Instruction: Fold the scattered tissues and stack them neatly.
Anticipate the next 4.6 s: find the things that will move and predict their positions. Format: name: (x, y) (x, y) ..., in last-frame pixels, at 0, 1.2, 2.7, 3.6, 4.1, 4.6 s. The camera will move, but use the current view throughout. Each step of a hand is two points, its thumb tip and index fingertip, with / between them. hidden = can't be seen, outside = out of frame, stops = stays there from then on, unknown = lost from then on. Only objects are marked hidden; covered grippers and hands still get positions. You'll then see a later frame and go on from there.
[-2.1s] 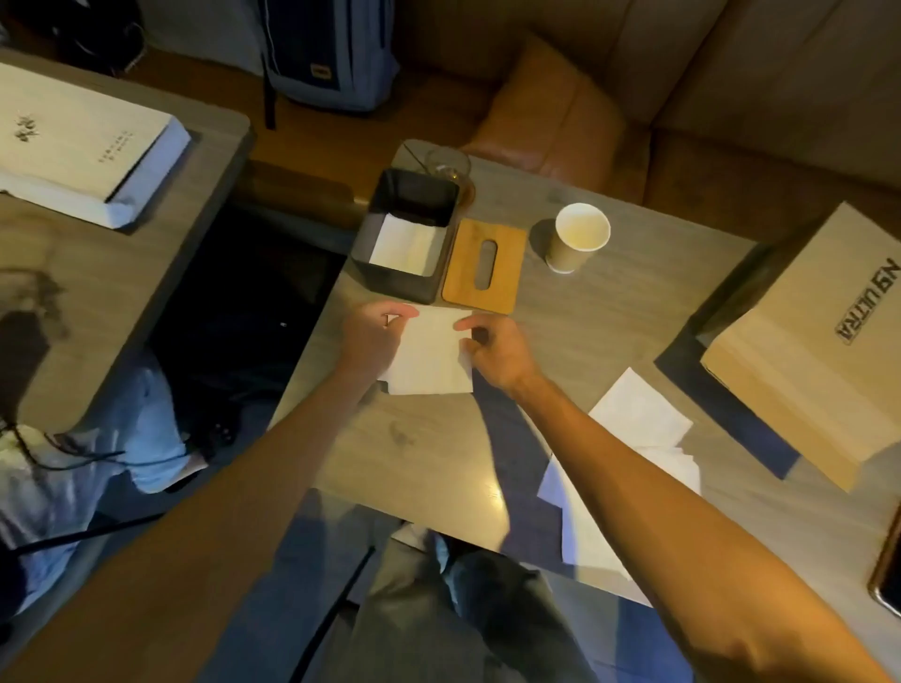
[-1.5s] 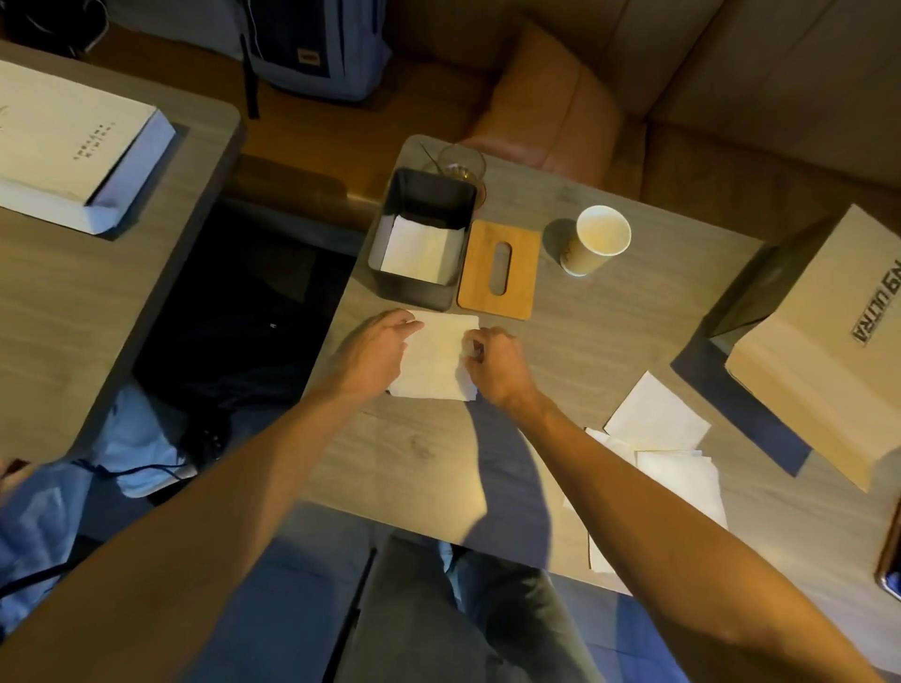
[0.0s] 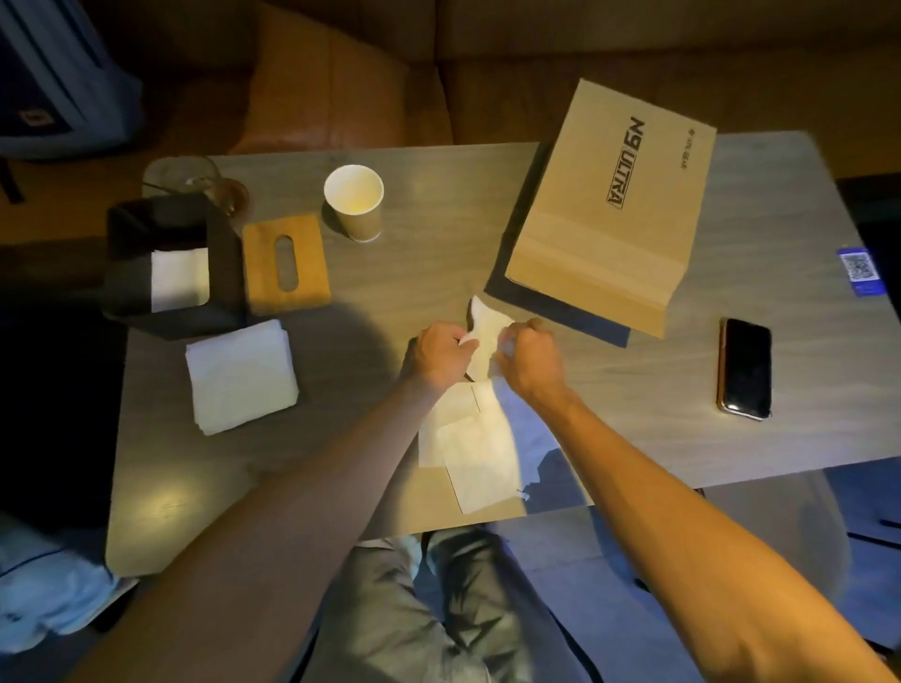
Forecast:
white tissue: (486, 337) (235, 370) (209, 373) hidden hidden hidden
white tissue: (443, 420) (443, 420) (443, 420) (404, 379) (255, 366) (239, 375)
left hand: (476, 341)/(465, 359) (207, 378)/(195, 371) (272, 362)/(260, 323) (386, 357)/(387, 368) (219, 350)/(203, 349) (212, 389)/(208, 353)
right hand: (497, 351)/(506, 345) (275, 343)/(278, 345) (322, 359)/(330, 325) (408, 334)/(414, 335) (303, 328)/(301, 328) (273, 356)/(272, 351)

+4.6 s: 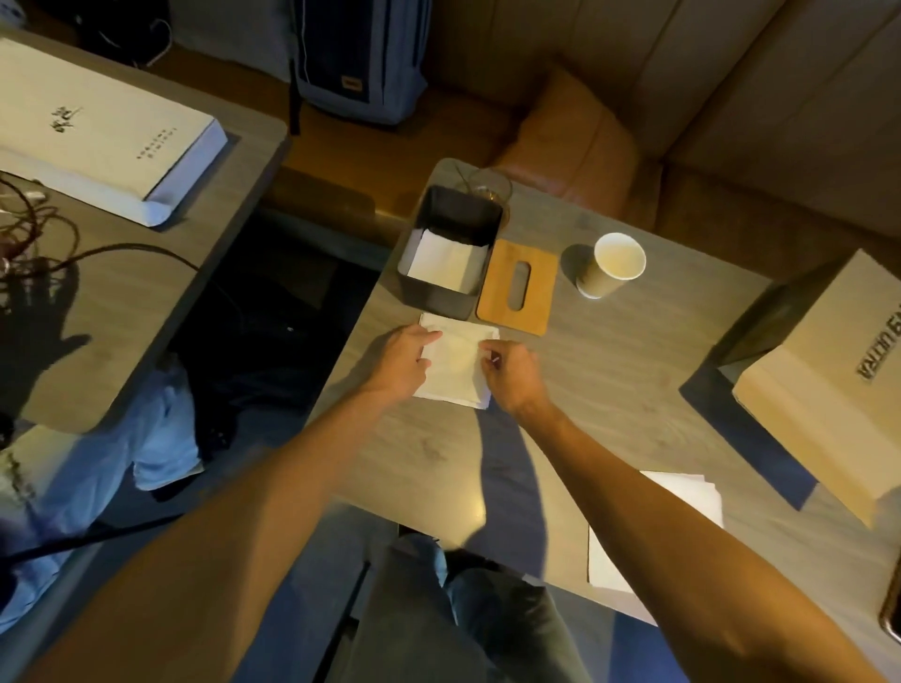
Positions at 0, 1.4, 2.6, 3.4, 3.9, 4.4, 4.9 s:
small bunch of white tissues: hidden (657, 503) (630, 433) (585, 405) (544, 367) (554, 354) (545, 406)
left hand: (426, 360)/(434, 329) (652, 482)/(645, 456) (614, 416)/(612, 411) (563, 405)/(561, 407) (526, 359)/(520, 355) (532, 356)/(527, 344) (532, 417)/(522, 394)
right hand: (487, 359)/(482, 352) (683, 487)/(699, 474) (656, 432)/(664, 423) (612, 402)/(621, 401) (568, 371)/(568, 381) (576, 370)/(576, 370) (577, 400)/(591, 399)

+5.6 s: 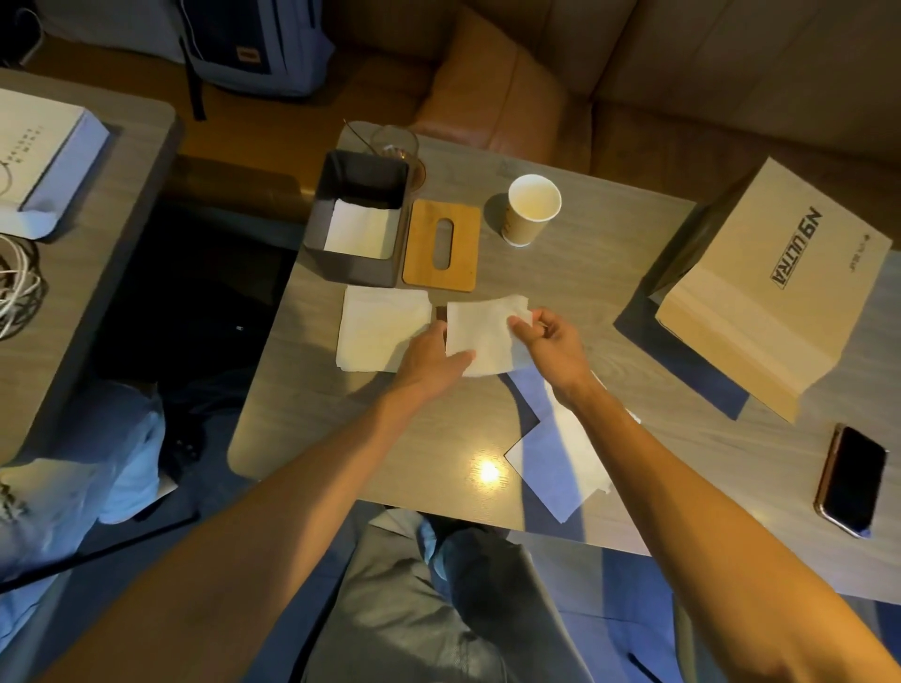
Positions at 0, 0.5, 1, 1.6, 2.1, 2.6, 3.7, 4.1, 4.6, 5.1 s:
small bunch of white tissues: (487, 335) (467, 309) (388, 332) (383, 328) (388, 327) hidden hidden hidden hidden hidden
white tissue: (535, 390) (535, 390) (535, 390) (535, 390) (535, 390) (535, 390) (577, 354) (349, 328) (313, 312) (325, 318)
left hand: (474, 350)/(454, 327) (437, 289)/(439, 289) (371, 324)/(358, 305) (357, 314)/(338, 291) (370, 345)/(373, 306) (474, 360)/(475, 342) (486, 323)/(475, 315) (371, 297)/(351, 291) (361, 328)/(359, 292) (354, 360)/(359, 295)
right hand: (513, 320)/(513, 328) (496, 291)/(495, 296) (417, 316)/(417, 317) (421, 306)/(422, 308) (403, 350)/(408, 314) (493, 346)/(501, 323) (544, 313)/(542, 315) (438, 321)/(426, 317) (418, 345)/(413, 329) (420, 361)/(424, 337)

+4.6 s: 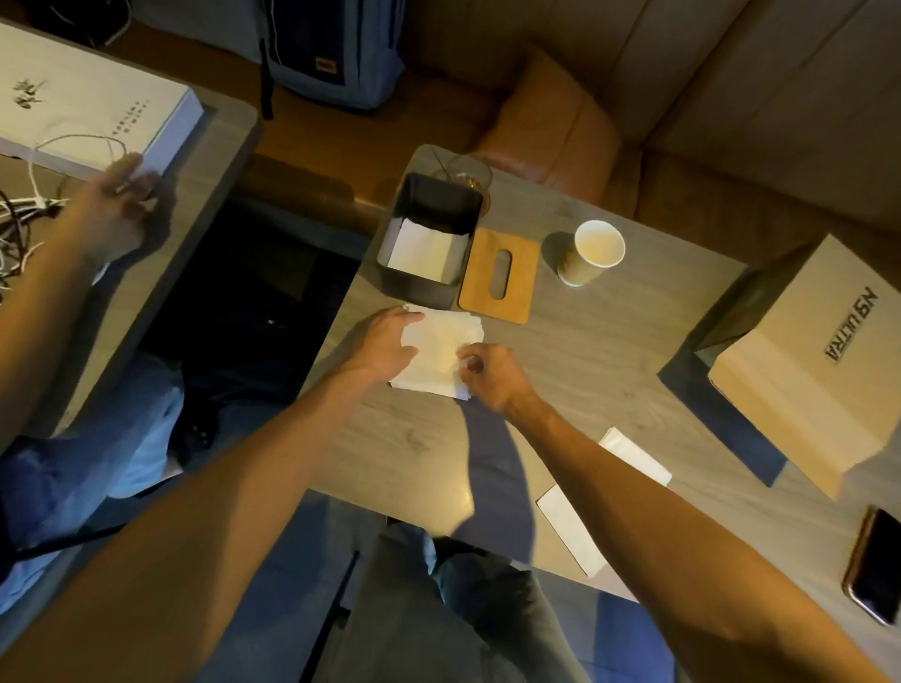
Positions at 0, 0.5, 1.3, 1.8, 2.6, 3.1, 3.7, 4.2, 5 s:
white tissue: (573, 528) (573, 528) (573, 528) (576, 479) (482, 356) (438, 353) (437, 352) hidden hidden
white tissue: (635, 459) (635, 459) (644, 481) (640, 455) (630, 442) (630, 442) (630, 442) (630, 442) (618, 429)
left hand: (415, 347)/(416, 311) (403, 377)/(416, 314) (604, 470)/(596, 435) (583, 441)/(587, 436) (464, 318)/(464, 312) (405, 332)/(416, 328) (417, 365)/(411, 329) (535, 377)/(537, 369) (583, 419)/(570, 399)
right hand: (467, 371)/(463, 354) (468, 387)/(474, 364) (634, 466)/(643, 444) (642, 446)/(643, 443) (519, 352)/(514, 344) (475, 347)/(476, 331) (483, 340)/(484, 339) (569, 365)/(564, 360) (627, 398)/(625, 397)

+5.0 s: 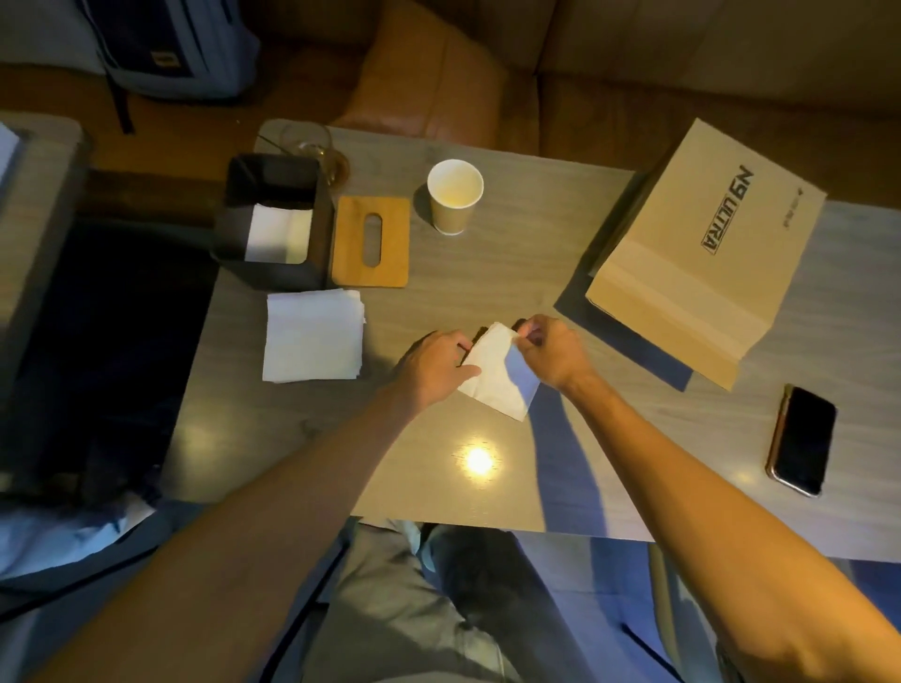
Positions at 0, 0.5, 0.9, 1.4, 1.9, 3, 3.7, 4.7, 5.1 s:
stack of white tissues: (314, 335) (314, 335) (314, 335) (314, 335) (314, 337) (394, 330) (393, 355) (408, 353) (414, 378)
white tissue: (500, 370) (388, 307) (297, 334) (294, 334) hidden hidden hidden hidden hidden
left hand: (480, 368)/(467, 351) (366, 288)/(364, 286) (287, 320)/(291, 306) (290, 335)/(280, 300) (301, 333)/(282, 328) (392, 309)/(376, 284) (398, 327)/(373, 289) (408, 328)/(390, 290) (420, 358)/(409, 311)
right hand: (521, 337)/(520, 336) (442, 295)/(450, 290) (359, 327)/(351, 326) (351, 330)/(352, 320) (335, 324)/(363, 313) (413, 323)/(420, 286) (409, 340)/(405, 311) (409, 340)/(417, 304) (421, 347)/(429, 312)

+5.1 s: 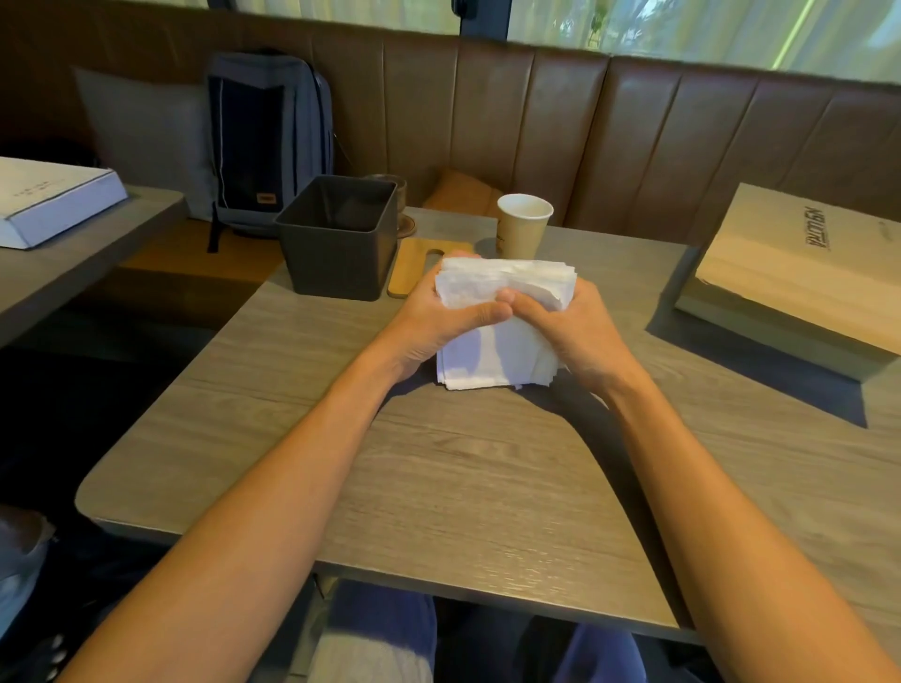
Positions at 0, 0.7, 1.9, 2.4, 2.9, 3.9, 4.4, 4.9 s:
stack of white tissues: (501, 321) (497, 313) (503, 295) (501, 318) (491, 314) (483, 318) (480, 317) (466, 240)
left hand: (508, 302)/(490, 262) (503, 310)/(481, 265) (499, 286)/(479, 259) (501, 296)/(468, 264) (476, 256)/(468, 264) (452, 248)/(458, 283) (441, 252)/(446, 279) (419, 187)/(429, 213)
right hand: (509, 290)/(513, 269) (501, 308)/(497, 287) (517, 277)/(515, 254) (519, 288)/(511, 275) (515, 266)/(511, 269) (524, 273)/(523, 277) (527, 268)/(535, 250) (495, 228)/(522, 194)

